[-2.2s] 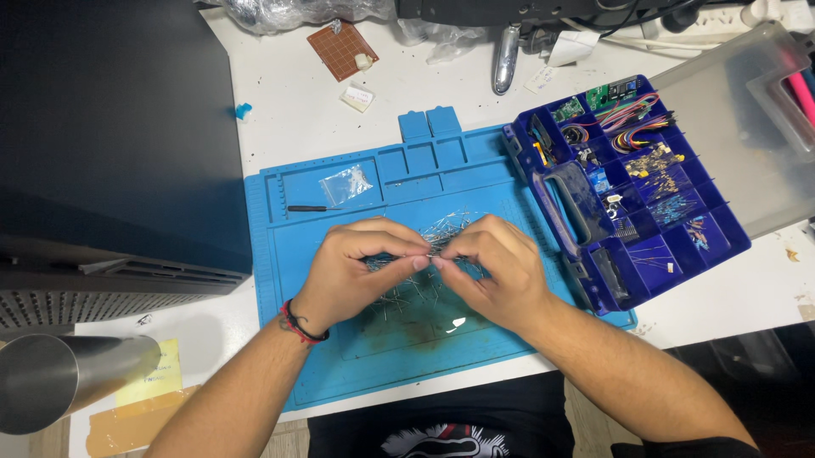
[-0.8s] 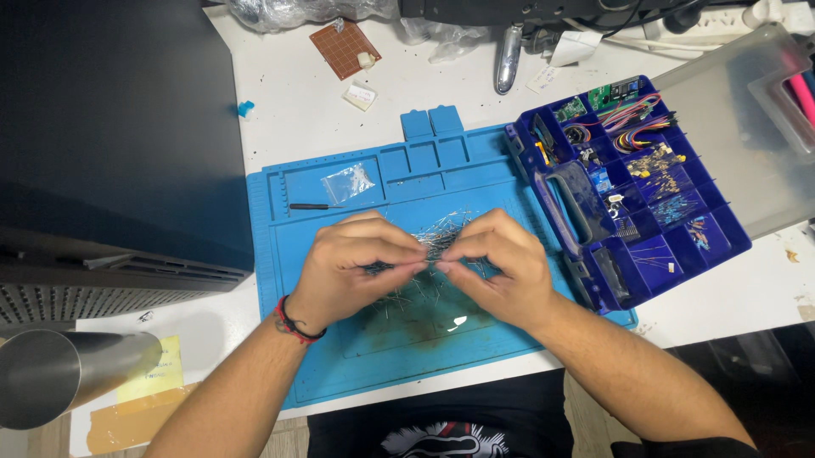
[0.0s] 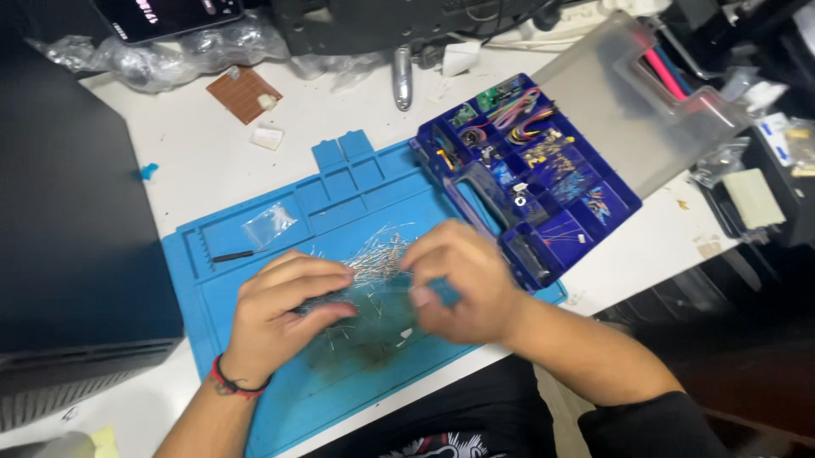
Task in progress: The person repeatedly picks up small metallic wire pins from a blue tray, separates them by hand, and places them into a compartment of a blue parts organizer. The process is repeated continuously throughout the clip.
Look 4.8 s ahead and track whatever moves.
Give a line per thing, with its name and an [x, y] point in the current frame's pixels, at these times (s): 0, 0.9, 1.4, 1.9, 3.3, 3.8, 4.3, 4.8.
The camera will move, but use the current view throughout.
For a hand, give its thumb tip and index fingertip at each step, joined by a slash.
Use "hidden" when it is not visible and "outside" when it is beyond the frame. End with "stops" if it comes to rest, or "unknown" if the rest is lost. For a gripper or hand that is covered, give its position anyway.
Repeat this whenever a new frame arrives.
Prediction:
small metal wire pin: [407, 279] [544, 150] hidden hidden hidden hidden hidden hidden
small metal wire pin: hidden hidden hidden hidden [330, 264] [335, 268] [334, 270] [540, 142]
left hand: [362, 307]/[354, 285] [347, 292]/[350, 290] [325, 282]/[332, 272] [303, 279]/[321, 273] [316, 261]/[323, 256] [328, 269]/[333, 266] [328, 273]/[332, 270] [300, 262]/[313, 260]
right hand: [411, 289]/[413, 289] [558, 154]/[545, 145] [474, 212]/[466, 191] [351, 280]/[353, 272] [339, 267]/[338, 258] [340, 266]/[339, 265] [340, 269]/[337, 266] [545, 141]/[551, 146]

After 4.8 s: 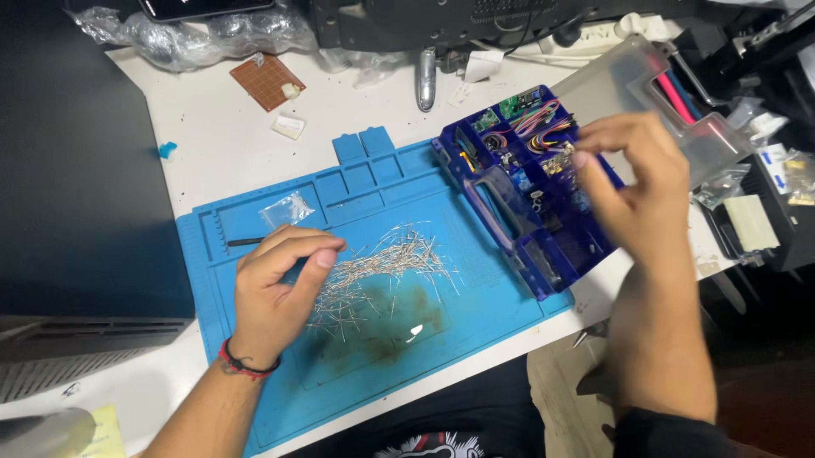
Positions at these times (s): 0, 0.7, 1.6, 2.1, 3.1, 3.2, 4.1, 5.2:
small metal wire pin: hidden hidden hidden [354, 253] [357, 256] [358, 256] [360, 256] [399, 243]
left hand: [331, 249]/[342, 248] [335, 251]/[336, 241] [333, 260]/[337, 253] [341, 261]/[342, 255] [340, 260]/[350, 261] [340, 258]/[350, 263] [346, 261]/[351, 262] [349, 277]/[340, 241]
right hand: [577, 147]/[582, 152] [420, 264]/[414, 227] [356, 251]/[360, 254] [363, 250]/[369, 249] [364, 255]/[364, 254] [366, 256]/[365, 253] [362, 256]/[364, 257] [412, 243]/[404, 240]

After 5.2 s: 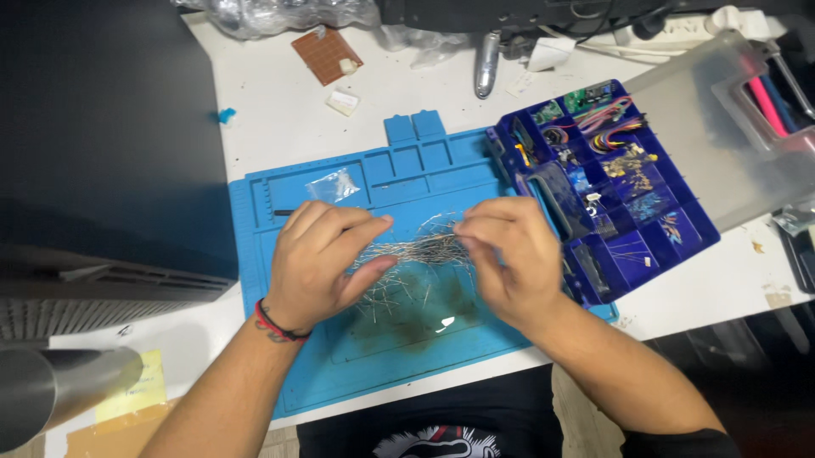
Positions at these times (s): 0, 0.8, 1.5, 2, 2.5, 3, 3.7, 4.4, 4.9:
left hand: [395, 260]/[390, 223] [398, 285]/[396, 249] [314, 436]/[281, 405] [211, 394]/[221, 385] [218, 385]/[221, 400] [217, 374]/[224, 394] [376, 257]/[370, 249] [389, 250]/[390, 244] [389, 246]/[395, 242]
right hand: [465, 233]/[457, 230] [700, 175]/[701, 156] [669, 273]/[659, 250] [652, 276]/[649, 241] [662, 275]/[656, 245] [660, 274]/[652, 245] [407, 285]/[402, 248] [407, 246]/[405, 241] [409, 244]/[409, 240]

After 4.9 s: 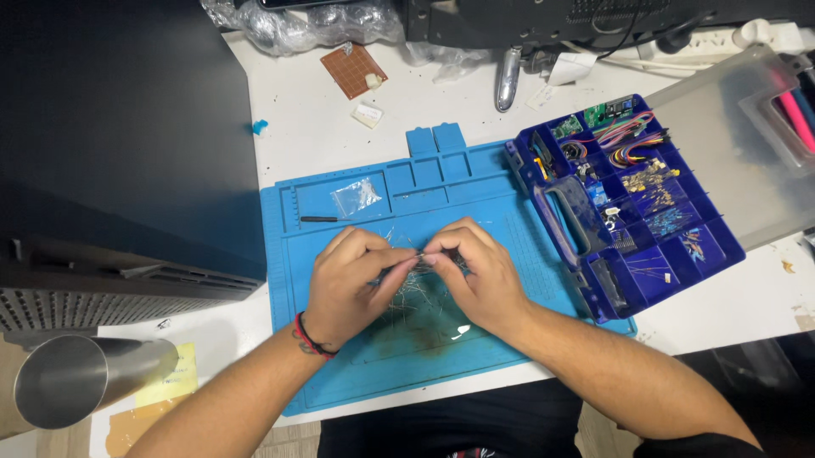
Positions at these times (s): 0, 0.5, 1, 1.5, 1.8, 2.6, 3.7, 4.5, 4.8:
small metal wire pin: [420, 256] [421, 256] [420, 258] [419, 264] [437, 263] [675, 168] hidden hidden hidden
left hand: [409, 256]/[415, 253] [405, 259]/[411, 257] [408, 262]/[410, 258] [408, 263]/[410, 264] [417, 280]/[415, 254] [413, 266]/[412, 257] [416, 276]/[421, 255] [420, 265]/[426, 262] [423, 268]/[428, 264]
right hand: [428, 255]/[428, 251] [431, 254]/[427, 249] [430, 253]/[426, 249] [427, 259]/[429, 259] [449, 259]/[446, 264] [693, 166]/[686, 164] [443, 271]/[444, 267] [434, 274]/[434, 256] [440, 266]/[435, 260]

